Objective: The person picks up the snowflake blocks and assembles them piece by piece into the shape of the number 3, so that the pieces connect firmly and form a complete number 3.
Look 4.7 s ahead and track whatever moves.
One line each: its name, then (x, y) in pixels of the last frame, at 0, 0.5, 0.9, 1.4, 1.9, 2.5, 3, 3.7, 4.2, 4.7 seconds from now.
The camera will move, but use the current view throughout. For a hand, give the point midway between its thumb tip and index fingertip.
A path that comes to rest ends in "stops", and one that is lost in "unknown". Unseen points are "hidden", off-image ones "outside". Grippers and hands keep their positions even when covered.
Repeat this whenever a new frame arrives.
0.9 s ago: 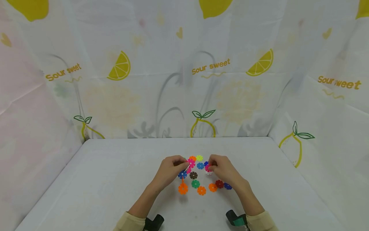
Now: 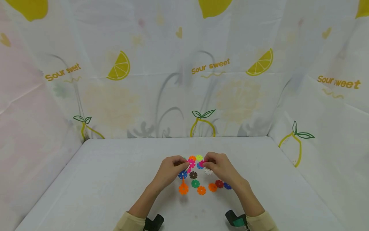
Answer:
pink snowflake block: (202, 164) (200, 164) (198, 164) (197, 165) (196, 165) (197, 165) (196, 165) (195, 165) stops
right hand: (200, 166) (198, 165) (197, 166) (195, 167) (195, 167) (196, 167) (195, 167) (200, 167) (205, 170) (211, 179)

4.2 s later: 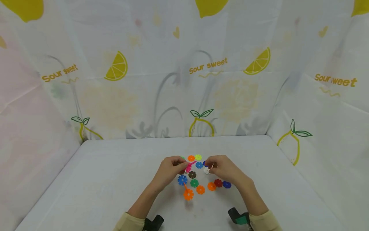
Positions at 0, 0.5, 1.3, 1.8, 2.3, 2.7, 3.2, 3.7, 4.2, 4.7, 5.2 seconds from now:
red snowflake block: (218, 183) (218, 183) (218, 185) (216, 178) (211, 170) (208, 165) (206, 164) (203, 165) (202, 165) (200, 166) (199, 163)
right hand: (204, 169) (210, 178) (214, 185) (213, 178) (209, 170) (207, 165) (204, 163) (201, 164) (200, 164) stops

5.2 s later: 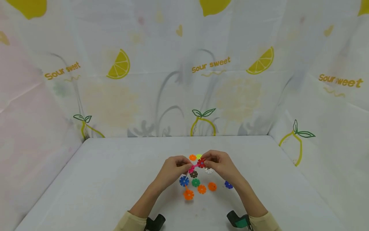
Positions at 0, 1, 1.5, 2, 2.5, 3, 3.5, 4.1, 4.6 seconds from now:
chain of linked snowflake blocks: (184, 182) (181, 187) (182, 187) (182, 187) (182, 188) (182, 188) (183, 188) stops
pink snowflake block: (195, 166) (189, 170) stops
red snowflake block: (201, 163) (194, 165) stops
orange snowflake block: (212, 187) (212, 187) (212, 187) (212, 187) (211, 188) (206, 176) (204, 166) (201, 163) (200, 165)
right hand: (199, 162) (198, 169) (202, 176) (207, 187) (207, 187) (204, 176) (202, 167) (199, 166) (198, 167)

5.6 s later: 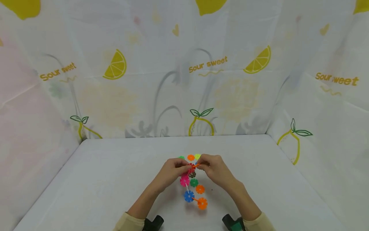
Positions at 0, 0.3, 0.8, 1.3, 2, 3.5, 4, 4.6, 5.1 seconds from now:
dark blue snowflake block: (227, 185) (227, 185) (227, 185) (227, 185) (227, 186) (205, 164) (205, 164) (202, 166) (201, 162)
right hand: (194, 168) (196, 167) (209, 173) (221, 180) (221, 183) (201, 165) (200, 165) (198, 165) (200, 161)

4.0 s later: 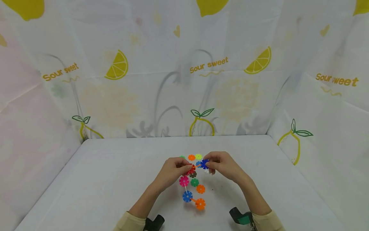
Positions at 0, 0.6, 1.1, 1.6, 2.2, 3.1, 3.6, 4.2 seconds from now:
pink snowflake block: (187, 176) (186, 176) (189, 177) (187, 180) (185, 182) stops
red snowflake block: (191, 169) (191, 170) (192, 170) (188, 174) (187, 176) stops
orange snowflake block: (196, 166) (197, 167) (197, 165) (192, 170) (191, 171) stops
dark blue snowflake block: (205, 164) (202, 165) (202, 162) (198, 165) (196, 166) stops
right hand: (201, 164) (199, 165) (201, 161) (197, 164) (195, 165) (211, 164) (214, 167) (213, 171)

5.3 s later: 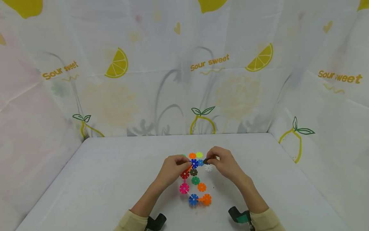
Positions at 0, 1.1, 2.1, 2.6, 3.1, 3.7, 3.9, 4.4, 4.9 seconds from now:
chain of linked snowflake blocks: (190, 196) (192, 197) (195, 197) (200, 197) (199, 195) stops
pink snowflake block: (184, 182) (185, 182) (188, 184) (191, 187) (190, 186) stops
brown snowflake block: (207, 160) (202, 162) (200, 162) (197, 162) stops
right hand: (204, 161) (199, 165) (198, 165) (197, 164) (202, 164) (204, 171) (204, 171) (206, 174) (207, 173)

